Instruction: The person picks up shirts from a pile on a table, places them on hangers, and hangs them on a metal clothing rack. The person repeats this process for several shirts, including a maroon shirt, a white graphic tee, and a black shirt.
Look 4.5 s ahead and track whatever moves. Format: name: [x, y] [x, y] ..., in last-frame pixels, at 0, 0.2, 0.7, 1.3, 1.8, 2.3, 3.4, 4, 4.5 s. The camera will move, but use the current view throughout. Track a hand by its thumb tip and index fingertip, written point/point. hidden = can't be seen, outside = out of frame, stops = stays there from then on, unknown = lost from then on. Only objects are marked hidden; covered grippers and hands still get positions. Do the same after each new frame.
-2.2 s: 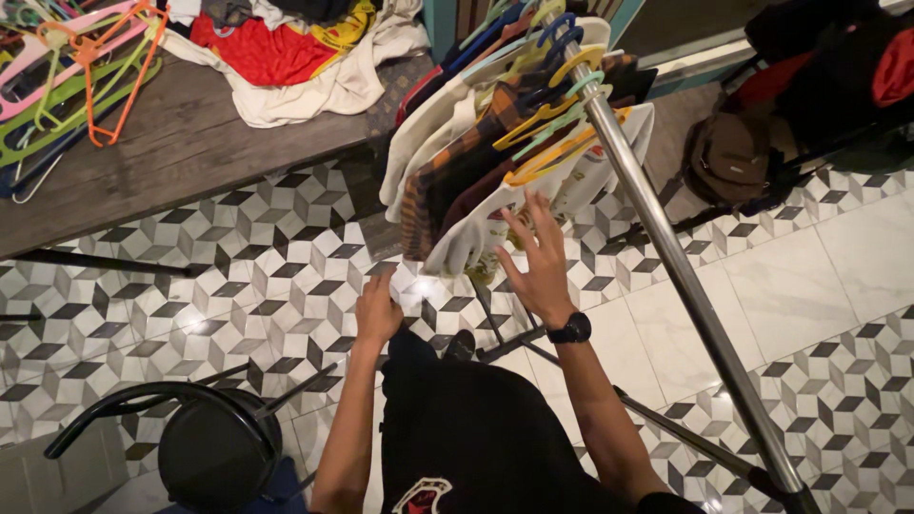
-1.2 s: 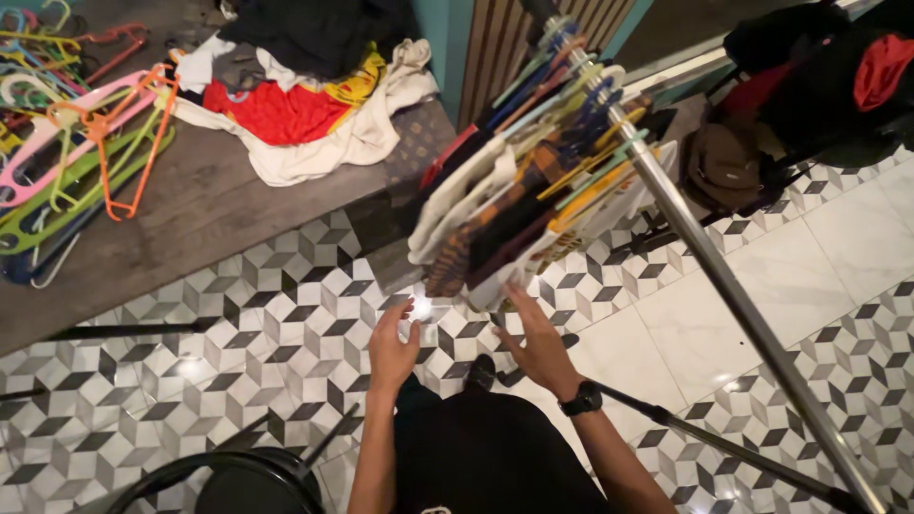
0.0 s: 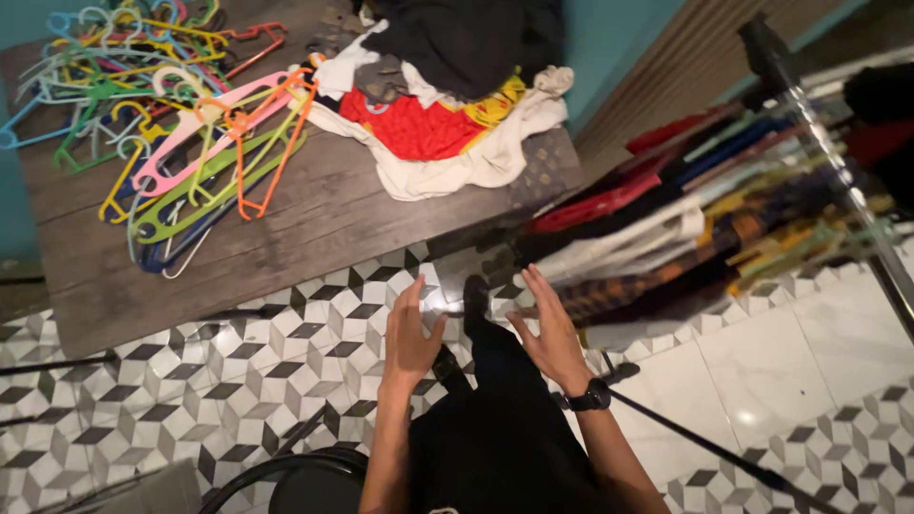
black t-shirt: [460, 46] [460, 46] [460, 46] [460, 46] [460, 46] [460, 46] [426, 128] [411, 131] [404, 123]
left hand: [445, 316]/[420, 274] [436, 274]/[412, 232] [439, 157]/[419, 115] [390, 136]/[367, 98] [341, 125]/[323, 92] [354, 112]/[337, 78] [411, 159]/[413, 155] [380, 151]/[388, 157] [351, 160]/[328, 140]
right hand: [509, 316]/[526, 270] [498, 261]/[513, 213] [490, 152]/[507, 106] [462, 121]/[478, 81] [401, 105]/[417, 64] [456, 51]/[480, 7] [410, 148]/[410, 116] [409, 146]/[423, 120] [401, 146]/[412, 114]

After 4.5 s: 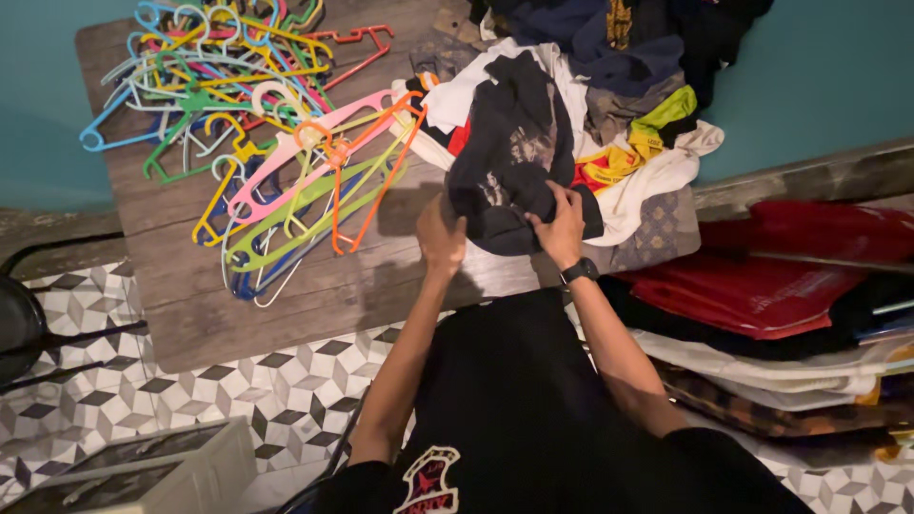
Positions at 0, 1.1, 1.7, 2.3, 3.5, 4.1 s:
black t-shirt: [517, 164] [534, 148] [527, 161] [488, 173] [507, 187] [490, 200]
left hand: [462, 217]/[438, 191] [532, 164]/[513, 128] [412, 149]/[409, 133] [504, 173]/[500, 155] [402, 162]/[399, 147] [418, 167]/[406, 155]
right hand: [528, 216]/[548, 182] [578, 192]/[576, 178] [613, 149]/[632, 126] [513, 222]/[527, 174] [588, 151]/[606, 156] [565, 237]/[565, 176]

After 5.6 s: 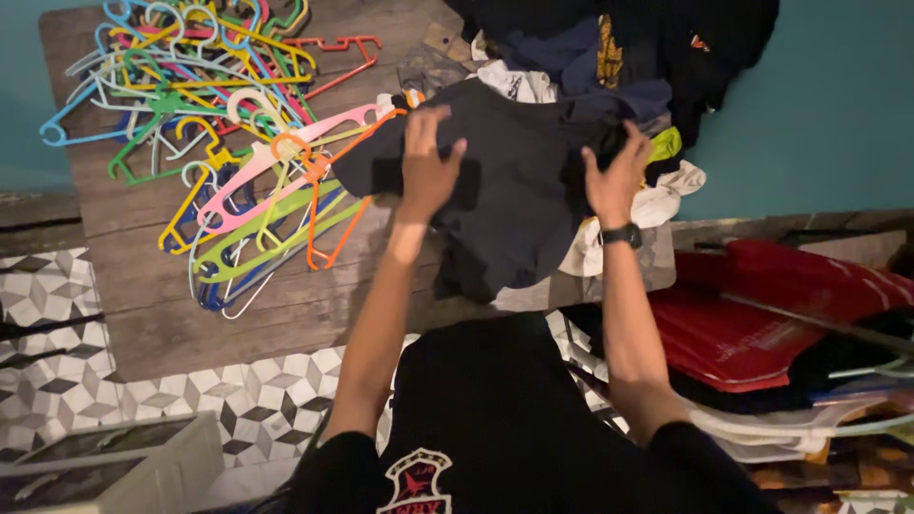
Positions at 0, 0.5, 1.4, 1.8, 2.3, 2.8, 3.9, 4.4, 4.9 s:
black t-shirt: [507, 178] [501, 178] [499, 183] [491, 180] [500, 185] [491, 183] [470, 203] [478, 199] [478, 199]
left hand: [461, 149]/[445, 116] [480, 292]/[444, 245] [457, 324]/[455, 285] [468, 296]/[453, 278] [455, 274]/[446, 260] [439, 273]/[436, 271] [380, 305]/[357, 284] [299, 266]/[269, 247] [295, 251]/[279, 236]
right hand: [588, 150]/[627, 125] [532, 270]/[539, 258] [532, 308]/[551, 262] [540, 283]/[541, 266] [544, 315]/[553, 289] [549, 318]/[553, 306] [423, 318]/[460, 263] [389, 299]/[441, 241] [389, 295]/[445, 239]

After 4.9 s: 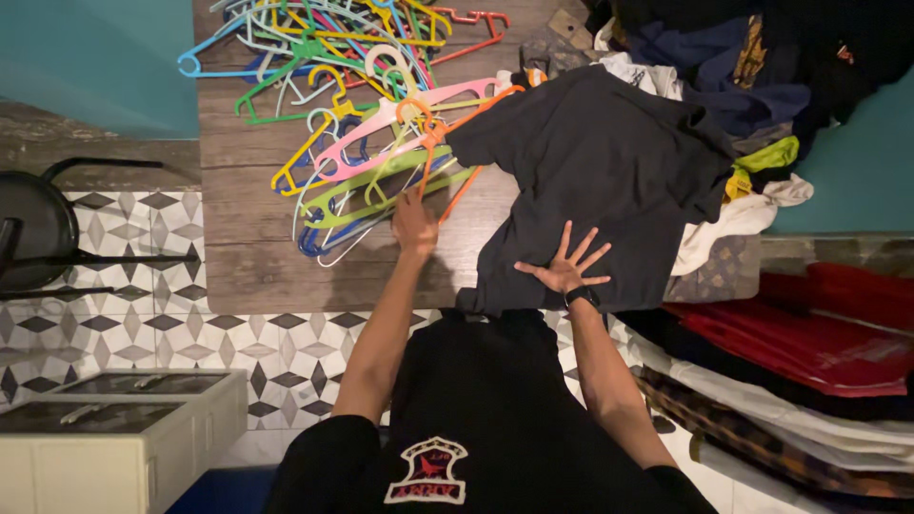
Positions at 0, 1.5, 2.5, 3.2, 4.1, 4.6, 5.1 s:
black t-shirt: [593, 183] [593, 183] [593, 183] [593, 183] [592, 208] [589, 204] [581, 197]
orange plastic hanger: [446, 146] [508, 237] [691, 292] [718, 257] [766, 237] [792, 149] [709, 105]
left hand: [425, 205]/[414, 187] [447, 259]/[442, 256] [617, 284]/[607, 243] [624, 253]/[617, 218] [709, 151]/[713, 124] [723, 161]/[722, 153] [715, 192]/[725, 143]
right hand: [511, 264]/[573, 217] [602, 270]/[634, 240] [763, 325]/[771, 325] [808, 284]/[819, 281] [830, 257]/[843, 256] [873, 169]/[891, 166] [798, 114]/[820, 108]

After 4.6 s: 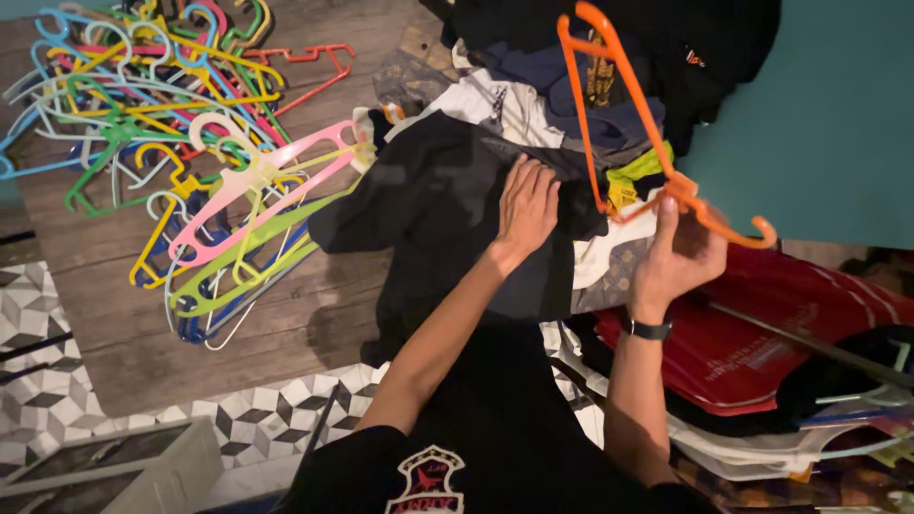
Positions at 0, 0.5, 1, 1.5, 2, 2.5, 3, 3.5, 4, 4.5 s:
black t-shirt: [464, 221] [458, 213] [456, 220] [461, 225] [460, 236] [485, 234] [485, 229] [490, 227] [484, 223] [494, 225]
orange plastic hanger: [636, 150] [548, 112] [507, 134] [512, 138] [498, 168] [535, 156] [525, 159] [533, 161] [545, 179] [559, 162]
left hand: [556, 184]/[553, 175] [560, 212]/[559, 160] [555, 235]/[559, 187] [540, 211]/[537, 201] [538, 209]/[544, 198] [495, 206]/[481, 186] [477, 171]/[457, 122] [443, 149]/[426, 109] [426, 134]/[426, 115] [492, 206]/[501, 180]
right hand: [669, 201]/[685, 196] [592, 147]/[613, 137] [547, 155]/[560, 144] [557, 154]/[571, 141] [538, 178]/[551, 165] [575, 175]/[590, 159] [566, 179]/[580, 163] [569, 186]/[581, 171] [578, 204]/[593, 188] [597, 182]/[606, 167]

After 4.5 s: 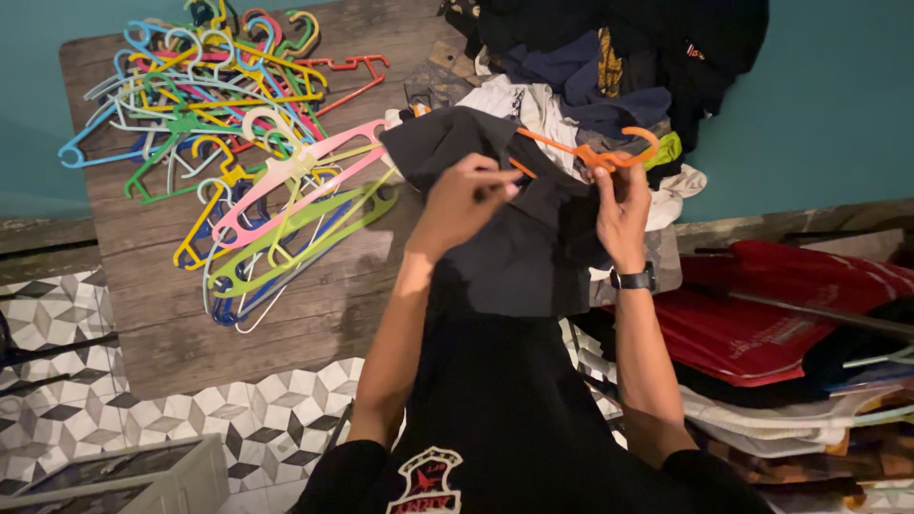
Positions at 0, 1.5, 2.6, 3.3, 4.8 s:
black t-shirt: [507, 221] [512, 262] [559, 310] [658, 423] [671, 497]
orange plastic hanger: [564, 154] [576, 163] [652, 211] [765, 360] [726, 445]
left hand: [506, 184]/[514, 162] [469, 157]/[455, 144] [528, 220]/[511, 204] [577, 369]/[578, 346] [633, 449]/[622, 435]
right hand: [600, 169]/[606, 157] [677, 193]/[681, 187] [716, 259]/[733, 243] [824, 388]/[834, 387] [805, 481]/[832, 480]

